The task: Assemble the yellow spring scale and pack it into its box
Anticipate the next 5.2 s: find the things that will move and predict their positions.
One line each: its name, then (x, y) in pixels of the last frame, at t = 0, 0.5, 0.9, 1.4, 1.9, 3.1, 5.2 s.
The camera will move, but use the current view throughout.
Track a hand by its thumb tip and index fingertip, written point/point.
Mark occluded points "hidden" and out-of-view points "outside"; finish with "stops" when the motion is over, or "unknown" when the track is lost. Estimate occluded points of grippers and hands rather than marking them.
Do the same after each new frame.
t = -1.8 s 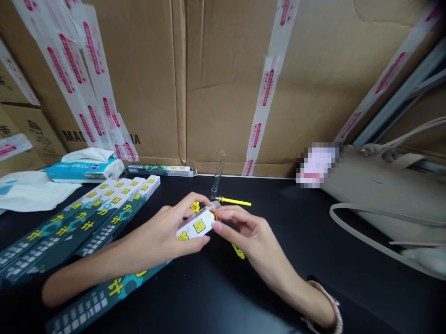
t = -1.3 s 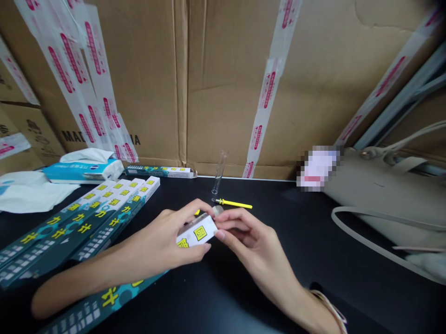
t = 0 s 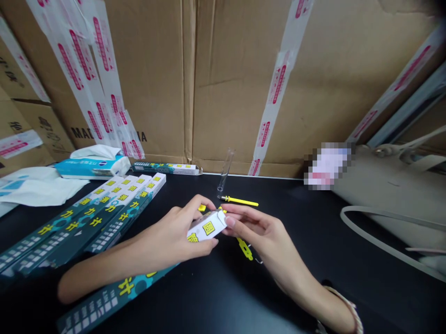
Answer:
long teal and white box: (148, 273) (145, 277) (141, 268) (138, 221) (136, 223) (139, 228) (135, 228)
left hand: (217, 242)/(216, 215) (217, 241)/(216, 215) (205, 233)/(204, 206) (175, 182)/(171, 173) (169, 187)/(162, 171) (165, 217)/(166, 204) unknown
right hand: (226, 219)/(220, 208) (223, 223)/(216, 219) (223, 235)/(210, 210) (230, 241)/(210, 237) (223, 283)/(210, 306) (247, 255)/(238, 275) (221, 170)/(221, 165)

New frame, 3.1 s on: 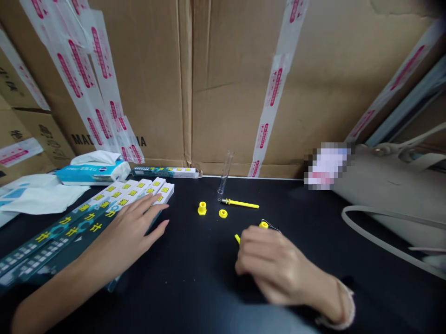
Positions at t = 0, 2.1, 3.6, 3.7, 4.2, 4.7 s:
long teal and white box: (141, 234) (136, 234) (136, 234) (142, 232) (160, 229) (156, 224)
long teal and white box: (130, 218) (130, 218) (130, 218) (129, 221) (146, 220) (145, 216)
long teal and white box: (95, 226) hidden hidden (117, 219) (137, 217) (135, 212)
long teal and white box: (82, 225) hidden hidden (96, 228) (120, 219) (110, 218)
long teal and white box: (67, 219) (67, 219) hidden hidden hidden (91, 216)
tall yellow flanged cap: (202, 209) hidden (206, 192) stops
right hand: (249, 259)/(240, 279) (221, 172)/(220, 167) (208, 257)/(194, 242) (176, 321)/(160, 274) (150, 305)/(149, 248) (153, 285)/(144, 240)

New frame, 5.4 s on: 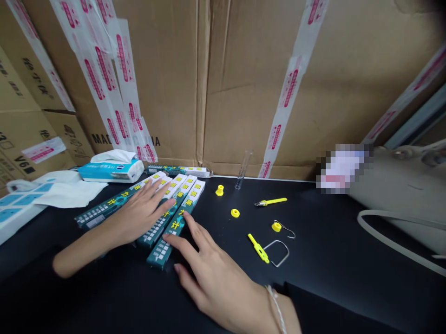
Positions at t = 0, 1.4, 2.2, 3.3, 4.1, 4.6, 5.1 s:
long teal and white box: (179, 219) (168, 200) stops
long teal and white box: (150, 212) (141, 192) (179, 211) (201, 236) (202, 234) (205, 233) (202, 226)
left hand: (170, 207)/(174, 196) (159, 184)/(159, 166) (184, 219)/(192, 187) (200, 258)/(194, 225) (188, 239)/(172, 223) (173, 236)/(171, 232) (172, 231)/(167, 228)
right hand: (181, 268)/(165, 238) (176, 259)/(164, 233) (184, 236)/(174, 210) (258, 220)/(259, 233) (255, 233)/(250, 220) (266, 210)/(253, 196) (263, 223)/(259, 231)

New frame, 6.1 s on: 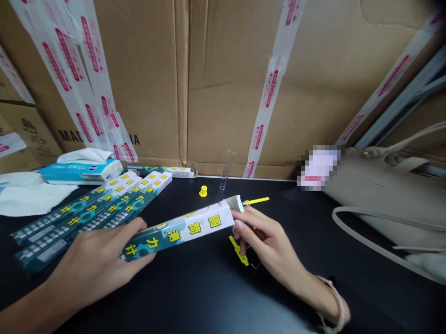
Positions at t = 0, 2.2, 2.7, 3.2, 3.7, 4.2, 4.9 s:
long teal and white box: (176, 233) (122, 191) (116, 198) stops
assembled yellow spring scale: hidden (222, 232) (235, 253) (199, 250) (200, 242) (193, 227) (186, 231)
left hand: (147, 240)/(145, 236) (115, 200)/(104, 188) (141, 204)/(145, 205) (184, 243)/(165, 298) (196, 250)/(189, 272) (176, 235)/(181, 225) (175, 237)/(166, 239)
right hand: (235, 223)/(220, 216) (259, 189)/(248, 192) (242, 199)/(234, 208) (238, 205)/(229, 226) (243, 206)/(237, 214) (238, 217)/(232, 206) (232, 229)/(228, 214)

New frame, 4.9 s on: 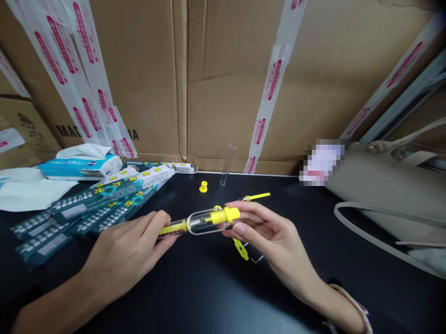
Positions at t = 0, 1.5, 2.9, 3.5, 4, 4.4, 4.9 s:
assembled yellow spring scale: (185, 225) (188, 243) (194, 228) (196, 247) (189, 256) (182, 244) (171, 245)
left hand: (174, 232)/(165, 234) (180, 253)/(187, 242) (173, 230)/(171, 239) (186, 256)/(178, 250) (182, 226)/(158, 266) (191, 245)/(171, 254) (178, 247)/(175, 255)
right hand: (232, 224)/(228, 209) (229, 222)/(229, 225) (231, 221)/(237, 226) (246, 212)/(249, 245) (259, 246)/(249, 264) (233, 227)/(234, 235) (225, 255)/(223, 271)

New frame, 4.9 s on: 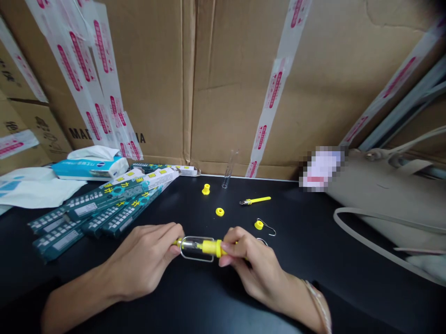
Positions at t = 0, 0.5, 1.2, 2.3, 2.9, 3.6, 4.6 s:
assembled yellow spring scale: (176, 243) (166, 236) (171, 234) (167, 240) stops
left hand: (183, 245)/(180, 253) (205, 239)/(200, 231) (208, 241)/(204, 232) (206, 242)/(201, 239) stops
right hand: (228, 253)/(225, 268) (206, 244)/(205, 235) (213, 242)/(210, 236) (208, 243)/(212, 243) (209, 248)/(211, 245) (208, 243)/(208, 243) (211, 244)/(211, 232)

